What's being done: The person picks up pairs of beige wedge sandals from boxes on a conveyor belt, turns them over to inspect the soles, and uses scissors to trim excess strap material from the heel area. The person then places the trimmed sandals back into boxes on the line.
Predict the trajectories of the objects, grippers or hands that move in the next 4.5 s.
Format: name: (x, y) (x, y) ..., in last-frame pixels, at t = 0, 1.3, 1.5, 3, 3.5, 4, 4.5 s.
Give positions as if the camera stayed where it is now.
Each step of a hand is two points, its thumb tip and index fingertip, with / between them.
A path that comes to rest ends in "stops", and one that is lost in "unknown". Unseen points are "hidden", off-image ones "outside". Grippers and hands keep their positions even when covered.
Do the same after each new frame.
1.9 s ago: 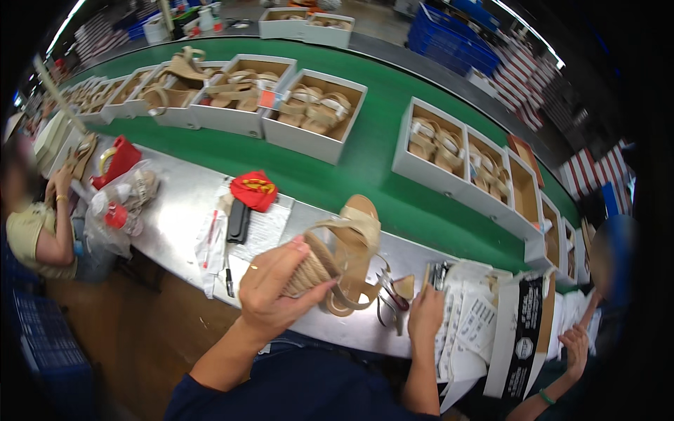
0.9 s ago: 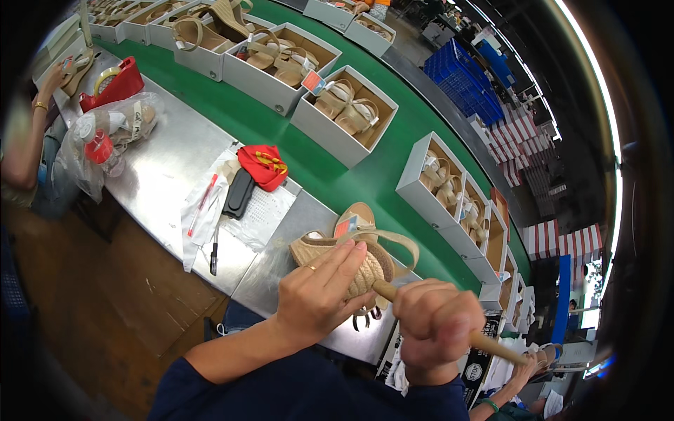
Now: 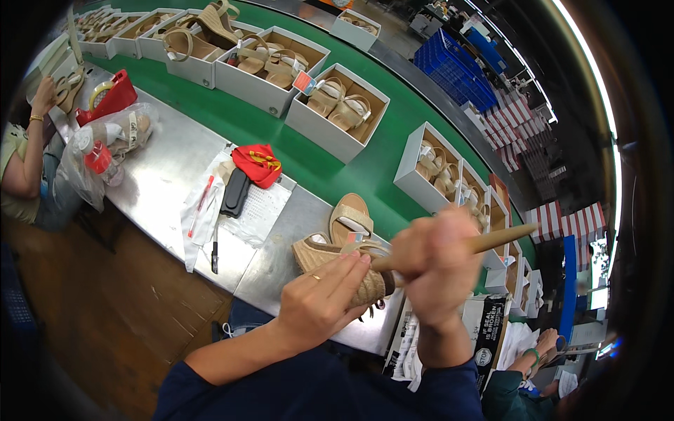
beige wedge sandal: (342, 269) (316, 261) (325, 264) (330, 241) (413, 244) (399, 237) (398, 242)
beige wedge sandal: (352, 219) (372, 270) (380, 273) (360, 281) (367, 269) stops
left hand: (364, 299)/(361, 256) (287, 255)/(315, 250) (294, 256)/(321, 248) (300, 253)/(337, 260) (349, 280)/(347, 245) (364, 293)/(368, 248) (364, 297)/(367, 262)
right hand: (458, 223)/(449, 251) (399, 304)/(366, 277) (404, 307)/(374, 278) (370, 307)/(373, 283) (402, 300)/(421, 262) (370, 309)/(413, 267) (363, 316)/(410, 272)

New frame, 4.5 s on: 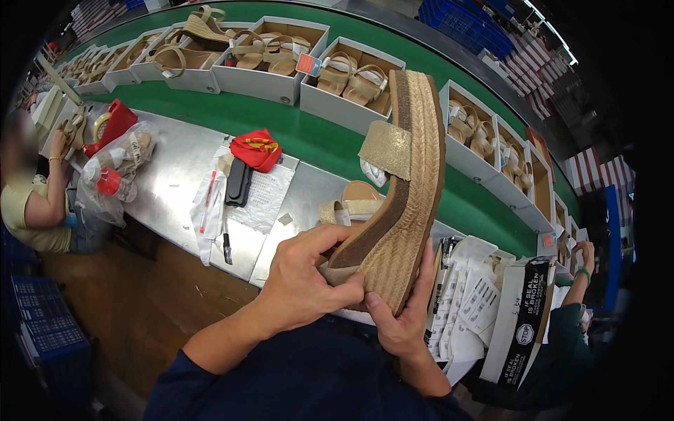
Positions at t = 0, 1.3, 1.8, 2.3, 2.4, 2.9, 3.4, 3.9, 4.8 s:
beige wedge sandal: (398, 205) (365, 226) (314, 271) (310, 252) (315, 249) (322, 252) (336, 242) (332, 249) (320, 262)
white shoe box: (540, 189) (540, 189) (540, 189) (540, 189) (540, 189) (543, 188) (524, 165) (512, 156) (516, 194)
left hand: (359, 276)/(360, 235) (342, 292)/(336, 235) (299, 283)/(317, 275) (301, 267)/(309, 241) (307, 265)/(314, 237) (327, 275)/(312, 245) (343, 262)/(331, 233) (338, 261)/(325, 233) (311, 252)/(318, 251)
right hand: (367, 297)/(423, 240) (363, 303)/(395, 251) (413, 275)/(416, 269) (512, 197)/(516, 196) (524, 195)/(530, 195) (523, 201)/(526, 199) (503, 191)/(505, 187) (482, 175)/(476, 168) (393, 292)/(402, 281)

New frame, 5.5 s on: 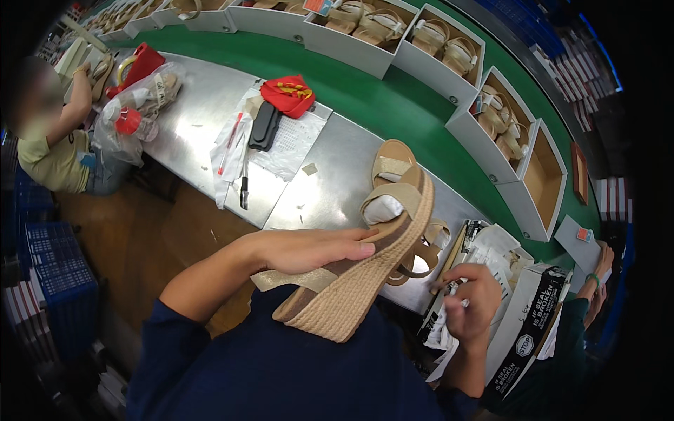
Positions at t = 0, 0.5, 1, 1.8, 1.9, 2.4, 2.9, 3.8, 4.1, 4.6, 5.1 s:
beige wedge sandal: (363, 258) (371, 261) (375, 266) (374, 266) (376, 265) (373, 266) (370, 263) (373, 261) (363, 254) (354, 238) (423, 169)
small metal nippers: (453, 295) (369, 295) (373, 305) (371, 311) (376, 309) (369, 310) (392, 305) (453, 259) (450, 230) hidden hidden
left hand: (373, 245)/(378, 239) (374, 255)/(378, 235) (380, 261)/(376, 242) (379, 265)/(376, 242) (378, 267)/(378, 241) (376, 266)/(375, 246) (375, 264)/(373, 245) (377, 260)/(374, 243) (364, 248)/(370, 232) (347, 230)/(374, 224) (409, 163)/(423, 162)
right hand: (440, 292)/(454, 293) (372, 302)/(401, 301) (380, 299)/(410, 306) (370, 317)/(397, 323) (387, 305)/(413, 314) (367, 317)/(392, 319) (386, 313)/(408, 315) (427, 271)/(450, 293) (450, 245)/(457, 262) (461, 248)/(455, 261) (468, 261)/(441, 230)

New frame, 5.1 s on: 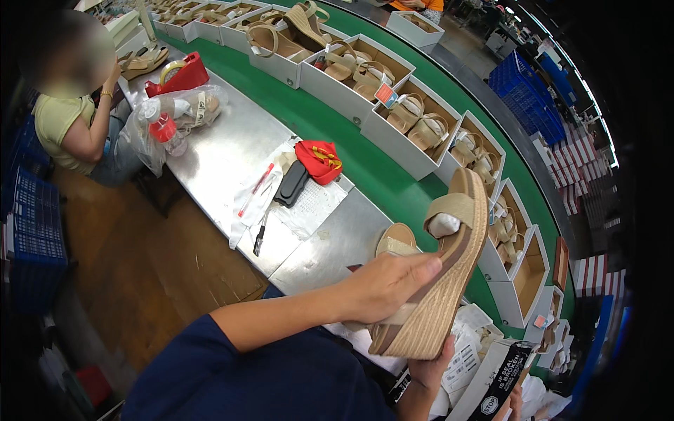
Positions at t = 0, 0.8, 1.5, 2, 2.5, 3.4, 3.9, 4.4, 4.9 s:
beige wedge sandal: (437, 268) (431, 260) (450, 270) (517, 266) (520, 261) (537, 282) (537, 282) (537, 282) (539, 276)
beige wedge sandal: (398, 244) (398, 244) (398, 244) (398, 244) (396, 283) (569, 228) (571, 273) (555, 283) (556, 286)
left hand: (428, 263)/(433, 258) (324, 213)/(324, 210) (387, 302)/(402, 276) (359, 272)/(358, 254) (381, 292)/(382, 269) (423, 262)/(427, 248) (371, 271)/(376, 247) stops
right hand: (450, 338)/(431, 310) (425, 313)/(413, 288) (414, 335)/(418, 296) (515, 307)/(507, 287) (530, 294)/(528, 295) (543, 251)/(565, 257) (546, 296)/(547, 305) (531, 290)/(537, 296) (517, 281)/(520, 285)

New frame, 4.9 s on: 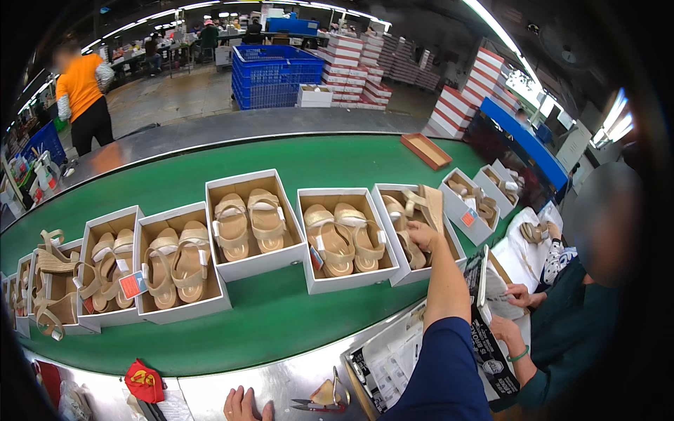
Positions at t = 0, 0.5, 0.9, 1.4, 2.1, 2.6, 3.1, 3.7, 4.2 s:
beige wedge sandal: (403, 232) (397, 243) (407, 245) (401, 252) (401, 252) (389, 234) (425, 248) stops
beige wedge sandal: (430, 210) (430, 210) (430, 210) (422, 223) (374, 182) (244, 321) (243, 231) (412, 222) (425, 229)
left hand: (268, 406)/(248, 392) (266, 407)/(247, 393) (266, 405)/(248, 390) (264, 406)/(246, 392) (259, 284)/(274, 265) (207, 328)/(237, 314) (209, 252)/(213, 225) (255, 400)/(238, 378) (258, 405)/(235, 381)
right hand: (396, 233)/(404, 226) (387, 243)/(398, 236) (389, 236)/(401, 234) (434, 235)/(442, 230) (391, 186)/(387, 181) (392, 227)/(407, 211) (290, 297)/(318, 240) (431, 224)/(430, 228) (419, 240)/(432, 245)

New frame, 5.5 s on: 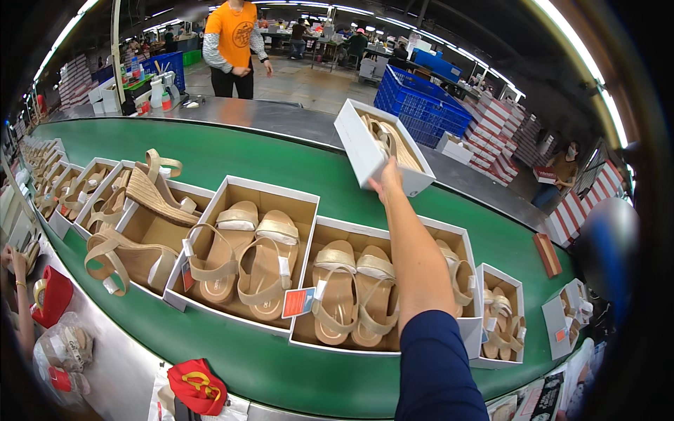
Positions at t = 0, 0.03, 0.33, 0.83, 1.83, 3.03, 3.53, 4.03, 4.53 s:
white shoe box: (383, 149) (376, 151) (365, 148) stops
beige wedge sandal: (492, 324) (492, 324) (492, 322) (493, 319) outside outside outside outside outside
beige wedge sandal: (510, 328) (510, 328) (508, 324) (505, 317) outside outside outside outside outside
right hand: (390, 160)/(385, 162) (386, 155)/(383, 157) (436, 185)/(433, 183) (503, 315)/(504, 314) outside outside outside outside outside

